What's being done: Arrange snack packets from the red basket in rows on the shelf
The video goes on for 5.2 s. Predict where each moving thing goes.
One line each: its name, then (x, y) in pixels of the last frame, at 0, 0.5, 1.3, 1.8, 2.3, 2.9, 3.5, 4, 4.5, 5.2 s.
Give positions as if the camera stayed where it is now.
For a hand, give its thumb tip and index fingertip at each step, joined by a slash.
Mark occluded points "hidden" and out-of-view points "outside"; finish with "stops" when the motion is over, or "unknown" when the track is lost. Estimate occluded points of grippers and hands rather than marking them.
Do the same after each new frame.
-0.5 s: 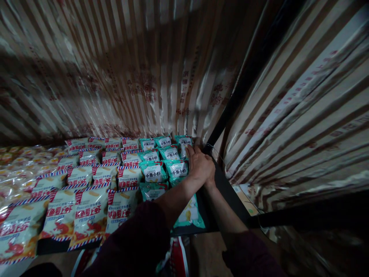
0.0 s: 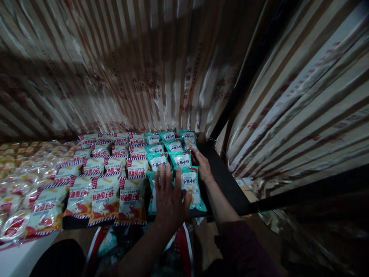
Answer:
left hand: (188, 190)/(180, 170) (186, 190)/(176, 170) (177, 187)/(170, 171) (175, 187)/(169, 171) (176, 186)/(171, 170) (183, 177)/(178, 160) (180, 173)/(176, 160) stops

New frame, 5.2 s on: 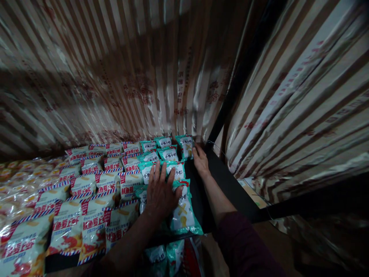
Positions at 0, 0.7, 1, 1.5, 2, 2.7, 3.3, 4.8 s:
teal snack packet: (184, 209) (184, 209) (184, 209) (184, 209) (184, 209) (184, 209) (173, 198) (182, 206)
left hand: (181, 186)/(175, 170) (181, 184)/(175, 169) (181, 184)/(175, 169) (180, 184)/(174, 169) (176, 189)/(172, 172) (138, 248)/(130, 232) (135, 233)/(128, 221) (160, 237)/(156, 215)
right hand: (193, 148)/(194, 144) (185, 151)/(187, 145) (185, 152)/(186, 145) (185, 151)/(187, 144) (199, 165)/(199, 157) (175, 206)/(185, 184) (172, 200)/(182, 179) (144, 202)/(148, 179)

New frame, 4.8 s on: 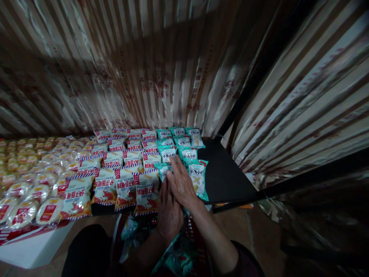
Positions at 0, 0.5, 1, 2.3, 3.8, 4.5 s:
left hand: (177, 200)/(177, 182) (181, 199)/(179, 182) (183, 198)/(181, 183) (186, 177)/(181, 164) (176, 146)/(169, 139) (170, 145)/(164, 139)
right hand: (168, 173)/(170, 157) (201, 169)/(211, 159) (198, 170)/(205, 160) (197, 173)/(204, 162) (200, 162)/(203, 153) (202, 144)/(195, 141)

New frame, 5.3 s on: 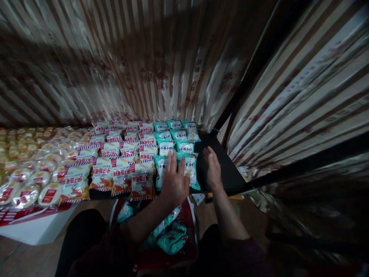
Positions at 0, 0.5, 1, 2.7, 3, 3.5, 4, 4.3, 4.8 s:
teal snack packets: hidden hidden hidden (163, 227) (166, 233) (166, 225) (173, 214) (180, 208) (170, 222)
left hand: (186, 174)/(185, 158) (194, 202)/(194, 181) (192, 208)/(194, 191) (158, 210)/(160, 215) (161, 211)/(164, 217) (160, 207)/(163, 210) (158, 206)/(154, 195) (170, 226)/(167, 205) (176, 225)/(175, 203)
right hand: (211, 154)/(208, 147) (196, 161)/(195, 153) (194, 164)/(200, 154) (166, 219)/(164, 212) (169, 228)/(165, 215) (174, 231)/(173, 205) (182, 228)/(183, 201) (185, 228)/(191, 200) (168, 246)/(181, 217)

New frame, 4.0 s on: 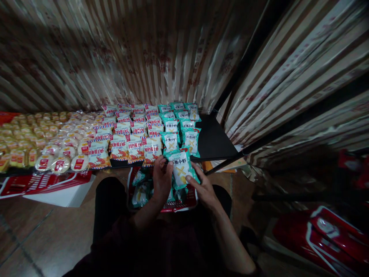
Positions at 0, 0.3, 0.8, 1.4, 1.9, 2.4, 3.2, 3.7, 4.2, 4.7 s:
teal snack packets: (181, 168) (187, 163) (181, 169) (179, 167) (182, 166) (183, 165) (199, 168) (200, 167) (196, 164) (197, 152)
left hand: (171, 162)/(166, 158) (180, 171)/(177, 161) (186, 167)/(183, 159) (177, 158)/(179, 158) (176, 161)/(185, 162) (181, 160)/(181, 159) (194, 171)/(191, 160) (195, 181)/(199, 164) (191, 178)/(194, 164) (193, 164)/(196, 152)
right hand: (188, 175)/(188, 162) (191, 173)/(195, 159) (179, 185)/(189, 163) (178, 190)/(180, 172) (188, 184)/(191, 169) (190, 182)/(189, 169) (200, 179)/(207, 165) (205, 178)/(206, 168) (196, 171)/(199, 164) (196, 159)/(202, 151)

